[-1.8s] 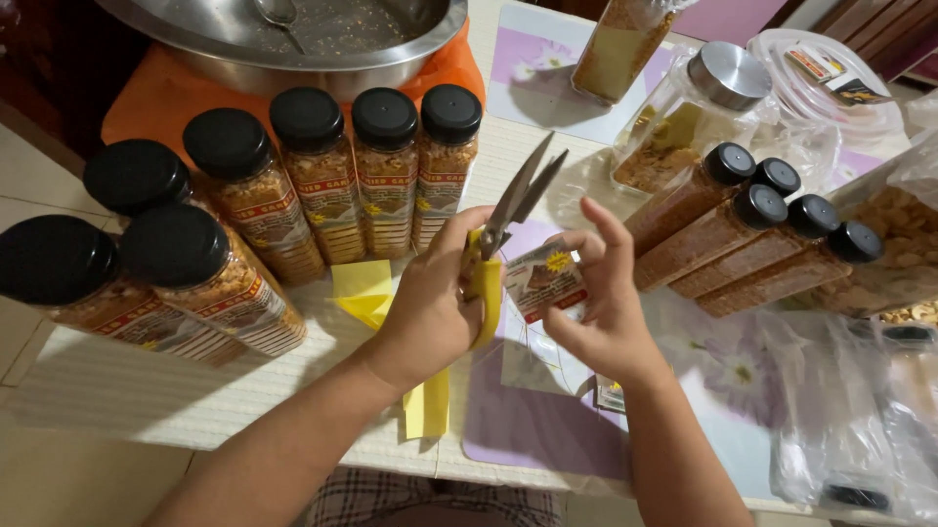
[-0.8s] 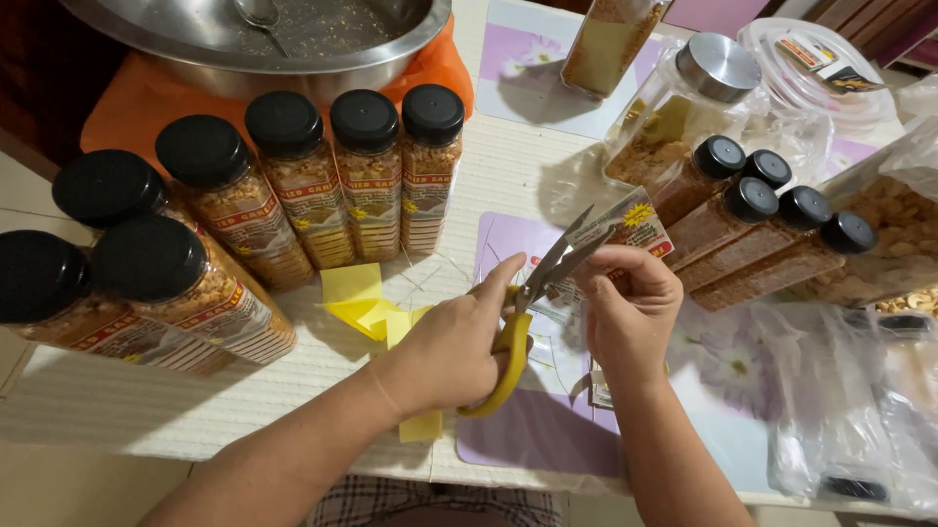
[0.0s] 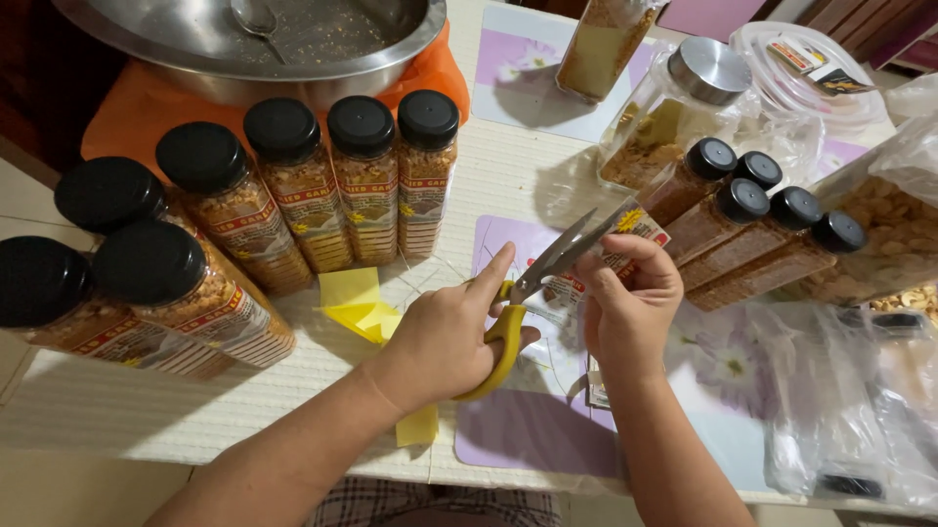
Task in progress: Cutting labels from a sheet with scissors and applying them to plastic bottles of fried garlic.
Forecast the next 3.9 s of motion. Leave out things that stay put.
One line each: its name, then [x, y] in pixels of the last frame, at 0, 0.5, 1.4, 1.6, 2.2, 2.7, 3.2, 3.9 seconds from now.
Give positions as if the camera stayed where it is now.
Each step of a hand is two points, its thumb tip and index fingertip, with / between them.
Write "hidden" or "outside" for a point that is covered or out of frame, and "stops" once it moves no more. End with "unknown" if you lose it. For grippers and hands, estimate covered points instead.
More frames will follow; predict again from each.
right hand: [581, 256]/[603, 243] [571, 260]/[597, 242] [570, 259]/[596, 240] [571, 259]/[596, 240] [570, 258]/[598, 241] [571, 255]/[598, 239] [569, 254]/[598, 238] [547, 263]/[576, 246]

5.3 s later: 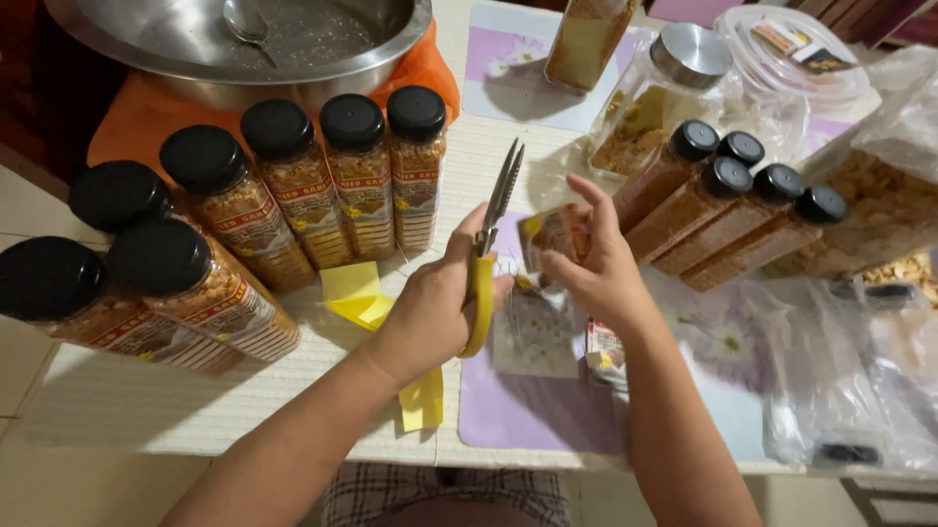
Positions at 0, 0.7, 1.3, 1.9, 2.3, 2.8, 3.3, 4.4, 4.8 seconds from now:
yellow-handled scissors: [484, 252] [497, 264] [499, 266] [463, 241] [469, 247] [494, 266] [499, 266] [474, 249] [456, 239]
fried garlic label: [605, 346] [627, 356] [638, 334] [531, 252] [544, 241] [569, 233] [571, 233] [545, 250] [527, 276]
left hand: [513, 285]/[486, 206] [513, 296]/[495, 220] [520, 298]/[506, 224] [494, 267]/[477, 204] [502, 278]/[489, 214] [519, 300]/[507, 224] [520, 296]/[512, 220] [504, 281]/[494, 216] [492, 266]/[475, 212]
right hand: [547, 260]/[571, 181] [626, 367]/[636, 312] [652, 331]/[657, 310] [552, 236]/[577, 191] [514, 273]/[531, 230] [541, 264]/[607, 183] [535, 266]/[606, 179] [536, 271]/[557, 225] [494, 307]/[507, 280]

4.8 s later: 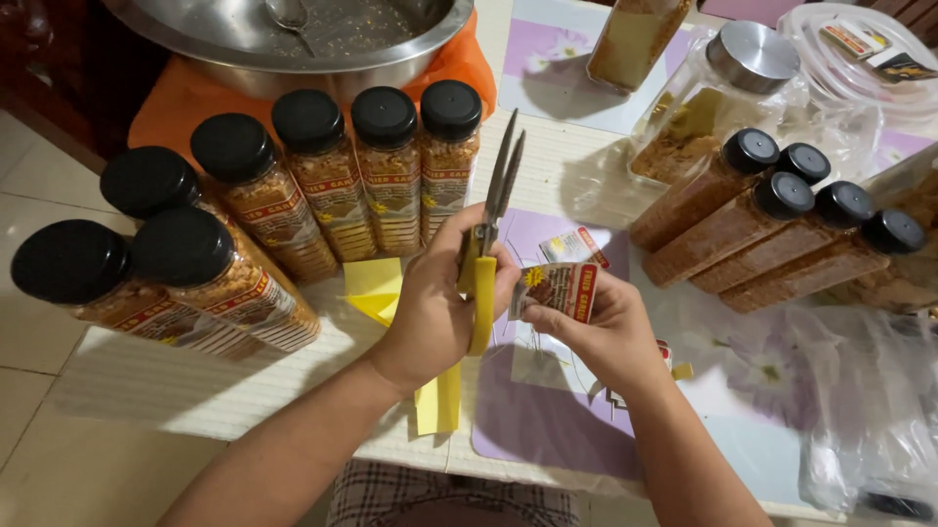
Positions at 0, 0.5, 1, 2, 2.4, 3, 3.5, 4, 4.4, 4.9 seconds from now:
yellow-handled scissors: [484, 246] [536, 290] stops
fried garlic label: [557, 291] [637, 258] [650, 259] [650, 260] [649, 260] [646, 258] [646, 258] [646, 257] [646, 257] [621, 262]
left hand: [520, 277]/[505, 219] [545, 330]/[539, 247] [528, 329]/[542, 257] [522, 322]/[544, 252] [514, 326]/[544, 257] [511, 332]/[544, 263] [508, 332]/[545, 265] [506, 335]/[545, 267] [507, 334]/[546, 265] [514, 331]/[540, 262]
right hand: [519, 319]/[534, 291] [586, 265]/[610, 255] [597, 261]/[624, 244] [594, 262]/[621, 242] [595, 263]/[622, 244] [593, 264]/[621, 246] [593, 262]/[620, 243] [595, 262]/[622, 245] [593, 261]/[620, 244] [577, 271]/[594, 252]

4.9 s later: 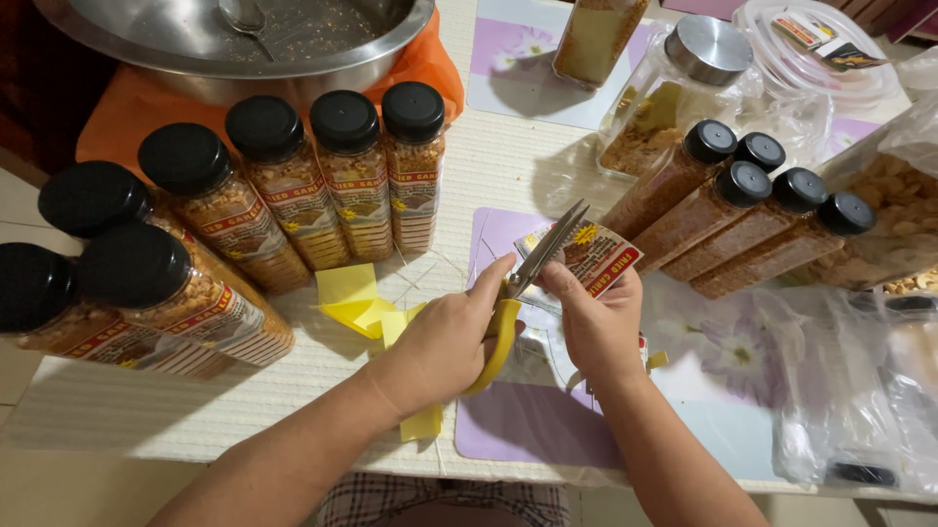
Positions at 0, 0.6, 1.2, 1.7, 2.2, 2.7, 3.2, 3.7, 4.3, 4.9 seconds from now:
yellow-handled scissors: [509, 294] [508, 295] [479, 257] [488, 258] [459, 243] [511, 298] stops
fried garlic label: [592, 256] [593, 257] [561, 268] [557, 271] [528, 298] [613, 250] stops
left hand: [490, 331]/[512, 260] [493, 326]/[516, 258] [504, 292]/[489, 231] [524, 296]/[501, 232] [502, 277]/[480, 216] [516, 328]/[526, 256] [494, 325]/[516, 250] [490, 327]/[514, 251] [489, 325]/[514, 253] [479, 326]/[516, 254]
right hand: [550, 267]/[566, 247] [548, 265]/[566, 246] [559, 260]/[549, 252] [565, 258]/[542, 254] [481, 315]/[489, 300] [575, 253]/[592, 242] [577, 262]/[602, 237] stops

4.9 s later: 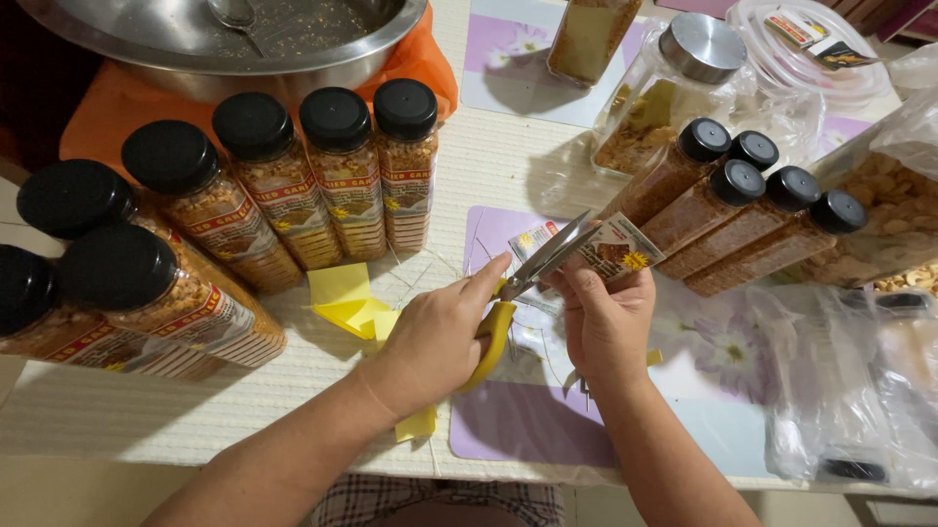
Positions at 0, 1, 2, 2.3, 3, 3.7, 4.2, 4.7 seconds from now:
yellow-handled scissors: [504, 296] [505, 296] [504, 292] [504, 292] [505, 293] [495, 272] [484, 268] [465, 290]
fried garlic label: [608, 252] [610, 247] [586, 255] [585, 256] [586, 256] [595, 241] [596, 235] [536, 405]
left hand: [472, 327]/[509, 254] [472, 328]/[511, 262] [497, 325]/[513, 259] [502, 325]/[514, 259] [501, 325]/[516, 263] [488, 309]/[484, 254] [473, 290]/[468, 272] [498, 395]/[494, 398]
right hand: [568, 261]/[594, 239] [570, 255]/[597, 231] [543, 265]/[571, 241] [544, 265]/[570, 241] [544, 265]/[571, 242] [597, 245]/[595, 231] [608, 237]/[601, 227] [527, 415]/[559, 340]

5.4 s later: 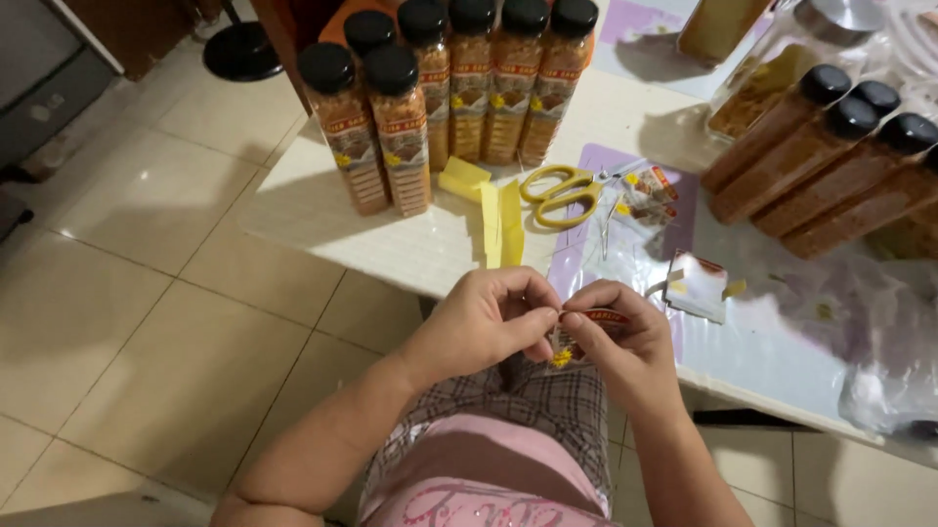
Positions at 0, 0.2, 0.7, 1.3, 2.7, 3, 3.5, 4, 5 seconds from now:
fried garlic label: [583, 334] [580, 336] [593, 333] [631, 337] [642, 336] [636, 321] [609, 278] [642, 279] [654, 283]
left hand: [554, 316]/[558, 313] [549, 319]/[556, 316] [571, 314]/[579, 316] [606, 313]/[607, 315] [624, 306]/[625, 314] [636, 298]/[633, 301] [634, 320]/[634, 328] [642, 311]/[634, 310] [623, 279]/[646, 272]
right hand: [564, 318]/[568, 308] [559, 319]/[565, 310] [577, 320]/[585, 313] [603, 326]/[612, 316] [617, 328]/[633, 302] [613, 318]/[633, 305] [628, 312]/[616, 311] [658, 316]/[643, 300] [635, 315]/[646, 289]

